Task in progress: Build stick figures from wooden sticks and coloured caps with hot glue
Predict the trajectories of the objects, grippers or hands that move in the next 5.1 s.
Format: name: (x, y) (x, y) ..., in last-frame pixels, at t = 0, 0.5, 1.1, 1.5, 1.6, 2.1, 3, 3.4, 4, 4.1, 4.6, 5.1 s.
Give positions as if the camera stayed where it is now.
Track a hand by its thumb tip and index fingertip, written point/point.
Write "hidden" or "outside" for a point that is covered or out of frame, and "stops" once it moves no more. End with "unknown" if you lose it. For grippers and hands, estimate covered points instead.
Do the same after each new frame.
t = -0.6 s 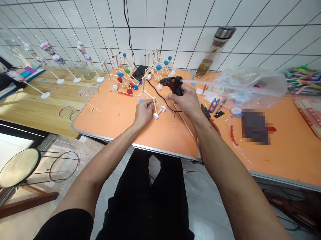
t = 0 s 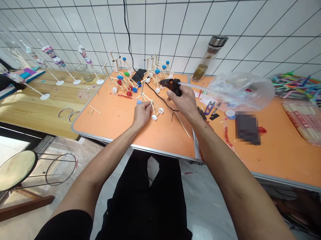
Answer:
black hot glue gun: (173, 85) (174, 95) (175, 103) (193, 83) (195, 81) (185, 97) (183, 99) stops
right hand: (167, 91)/(169, 95) (170, 101)/(172, 98) (179, 108)/(177, 103) (185, 91)/(187, 92) (187, 88)/(191, 91) (182, 100)/(181, 101) (164, 102)/(161, 98) (154, 105)/(150, 102) (154, 104)/(150, 103) (154, 104)/(150, 103) (154, 104)/(151, 104) (156, 102)/(153, 101)

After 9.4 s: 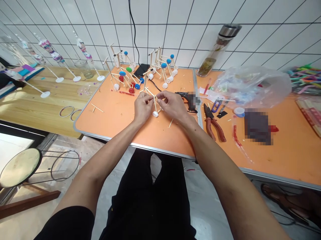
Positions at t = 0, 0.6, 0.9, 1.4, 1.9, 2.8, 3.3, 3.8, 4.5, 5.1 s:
right hand: (157, 100)/(155, 99) (157, 100)/(154, 99) (157, 100)/(154, 99) (157, 100)/(154, 99) (156, 99)/(153, 100) (169, 94)/(164, 93) (169, 95)/(164, 94) (187, 86)/(184, 90) (190, 89)/(189, 92) (197, 95)/(193, 92)

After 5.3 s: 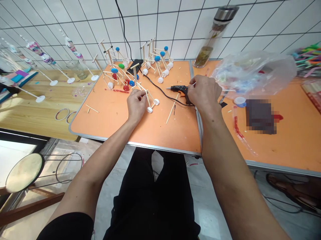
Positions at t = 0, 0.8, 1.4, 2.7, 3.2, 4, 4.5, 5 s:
left hand: (145, 95)/(149, 95) (147, 94)/(149, 95) (148, 95)/(149, 96) (149, 92)/(148, 93) (149, 91)/(147, 94) (151, 92)/(148, 94) (153, 90)/(148, 94) (154, 90)/(149, 94)
right hand: (192, 86)/(188, 86) (155, 99)/(149, 97) (153, 100)/(149, 99) (158, 97)/(153, 96) (158, 97)/(153, 96) (154, 97)/(149, 96) (149, 93)/(149, 93) (144, 88)/(146, 85)

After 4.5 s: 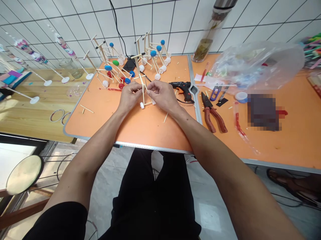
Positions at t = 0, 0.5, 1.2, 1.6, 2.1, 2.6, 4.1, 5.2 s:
left hand: (149, 88)/(144, 92) (150, 88)/(146, 92) (151, 88)/(146, 92) (150, 88)/(145, 92) (147, 88)/(145, 90) (148, 88)/(145, 91) (148, 88)/(144, 92) (131, 79)/(131, 82)
right hand: (145, 91)/(145, 91) (139, 86)/(141, 83) (142, 86)/(141, 86) (141, 86)/(141, 84) (155, 79)/(153, 78) (157, 92)/(151, 92) (145, 85)/(142, 84) (143, 86)/(140, 86)

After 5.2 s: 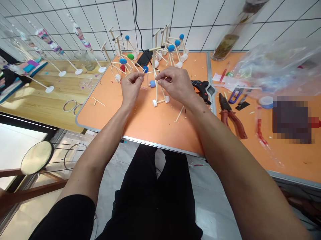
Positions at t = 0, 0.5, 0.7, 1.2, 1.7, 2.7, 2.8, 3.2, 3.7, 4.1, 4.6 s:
black hot glue gun: (201, 87) (201, 87) (201, 87) (201, 87) (201, 87) (201, 87) (201, 87) (201, 87) (201, 84) (202, 73) (210, 55)
left hand: (145, 74)/(144, 76) (160, 84)/(156, 84) (161, 83)/(157, 84) (161, 83)/(158, 87) (161, 85)/(159, 87) (158, 86)/(158, 87) stops
right hand: (157, 81)/(153, 82) (157, 81)/(152, 81) (158, 81)/(153, 82) (157, 81)/(154, 83) (156, 82)/(154, 83) (168, 74)/(167, 76) (172, 72)/(169, 74) (215, 78)/(209, 75) (203, 97)/(204, 86) (201, 84)/(207, 75) (184, 77)/(193, 71)

